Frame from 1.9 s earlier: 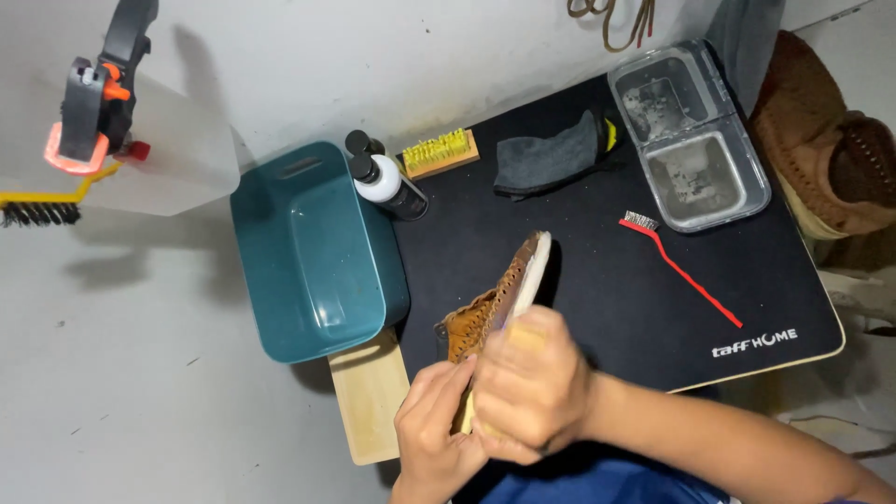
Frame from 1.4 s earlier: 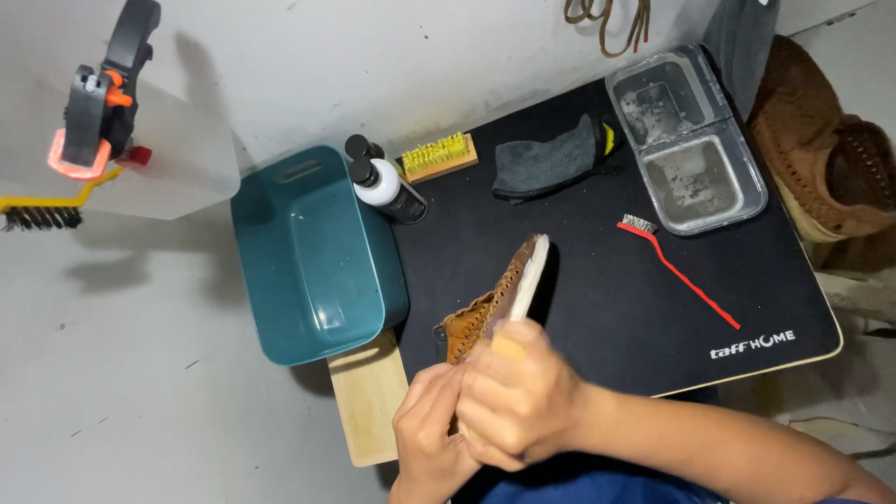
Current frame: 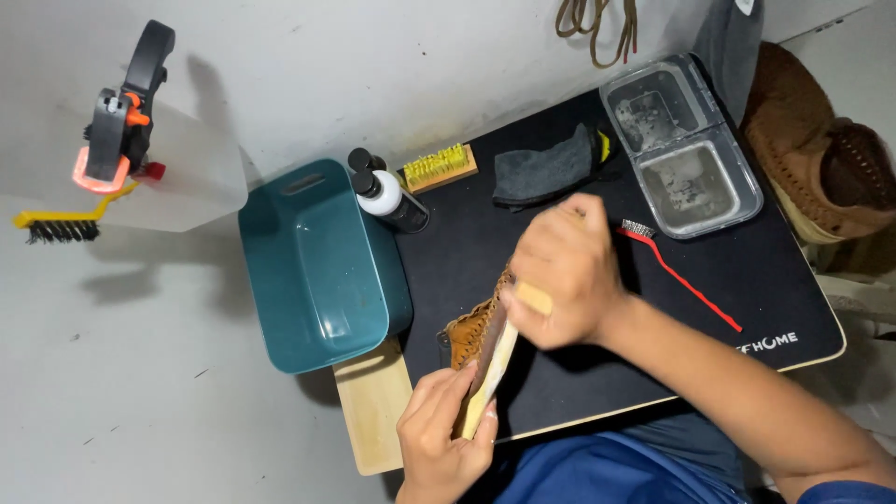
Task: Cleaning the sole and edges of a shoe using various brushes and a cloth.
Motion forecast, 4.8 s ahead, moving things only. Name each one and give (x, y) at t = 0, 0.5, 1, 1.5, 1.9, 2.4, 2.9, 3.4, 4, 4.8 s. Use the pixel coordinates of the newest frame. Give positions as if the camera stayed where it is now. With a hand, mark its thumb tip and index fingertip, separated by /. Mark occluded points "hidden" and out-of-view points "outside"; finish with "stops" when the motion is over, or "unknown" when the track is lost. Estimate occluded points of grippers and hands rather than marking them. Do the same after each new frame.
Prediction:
brown perforated shoe with cream sole: (489, 339) (490, 341) (492, 341) (491, 332) (489, 332) (491, 334) (490, 329) (484, 344) (471, 345) (479, 342)
wooden brush with blue bristles: (550, 260) (555, 250) (552, 257) (556, 238) (552, 241) (557, 244) (560, 236) (570, 248) (524, 290) (477, 417)
left hand: (486, 398)/(471, 370) (486, 399)/(473, 369) (486, 397)/(473, 368) (485, 395)/(472, 367) (482, 392)/(467, 365) (484, 393)/(469, 365) (484, 391)/(470, 363) (483, 413)/(439, 365) (464, 416)/(443, 388) (461, 431)/(444, 390)
right hand: (502, 293)/(524, 286) (503, 281)/(524, 279) (503, 281)/(525, 280) (506, 267)/(529, 268) (499, 270)/(523, 266) (509, 267)/(526, 264) (515, 259)/(535, 262) (530, 247)/(546, 254) (473, 323)/(495, 310) (443, 450)/(465, 423)

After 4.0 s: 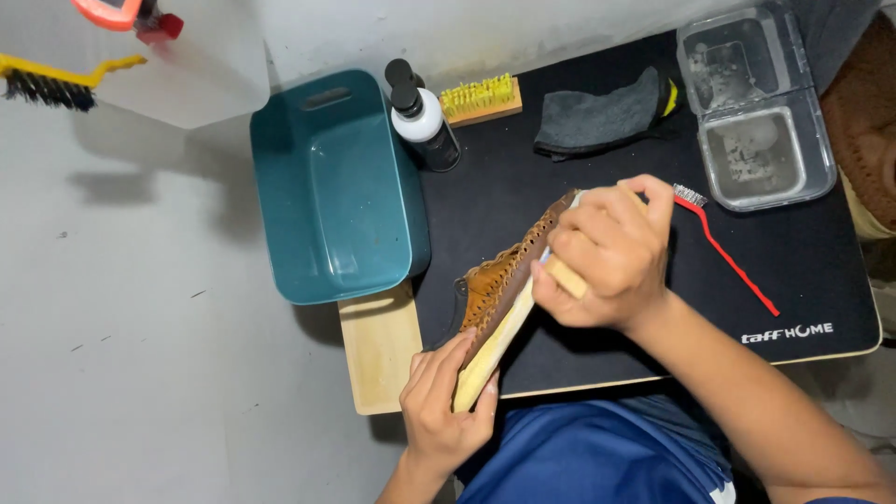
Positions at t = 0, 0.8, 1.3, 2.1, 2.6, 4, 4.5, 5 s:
brown perforated shoe with cream sole: (507, 298) (518, 297) (518, 291) (526, 306) (523, 297) (529, 297) (541, 303) (538, 309)
wooden brush with blue bristles: (591, 242) (520, 374) (528, 363) (632, 217) (618, 247) (577, 343) (534, 403) (530, 397)
left hand: (491, 371)/(472, 340) (490, 386)/(474, 342) (491, 379)/(479, 346) (506, 382)/(491, 350) (506, 381)/(488, 348) (510, 390)/(491, 352) (508, 431)/(494, 355) (498, 399)/(494, 356)
right hand: (526, 272)/(551, 262) (484, 404)/(504, 378) (500, 388)/(517, 371) (570, 255)/(588, 241) (558, 272)/(583, 272) (533, 376)/(558, 349) (512, 440)/(532, 419) (496, 427)/(525, 413)

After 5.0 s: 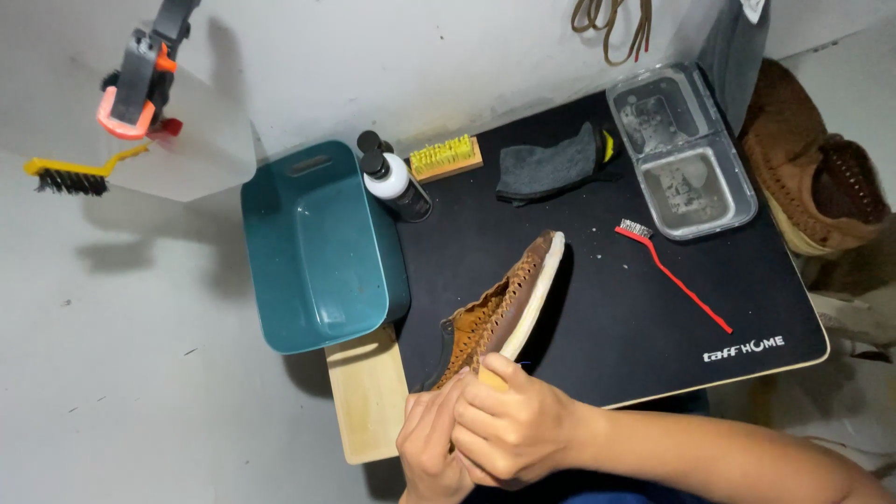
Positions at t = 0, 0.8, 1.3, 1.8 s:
wooden brush with blue bristles: (490, 406) (568, 217) (760, 258) (772, 283)
left hand: (468, 415)/(464, 376) (477, 407)/(462, 379) (479, 397)/(459, 371) (480, 397)/(460, 372)
right hand: (459, 434)/(488, 422) (540, 211)/(555, 220) (743, 271)/(787, 238) (769, 300)/(806, 269)

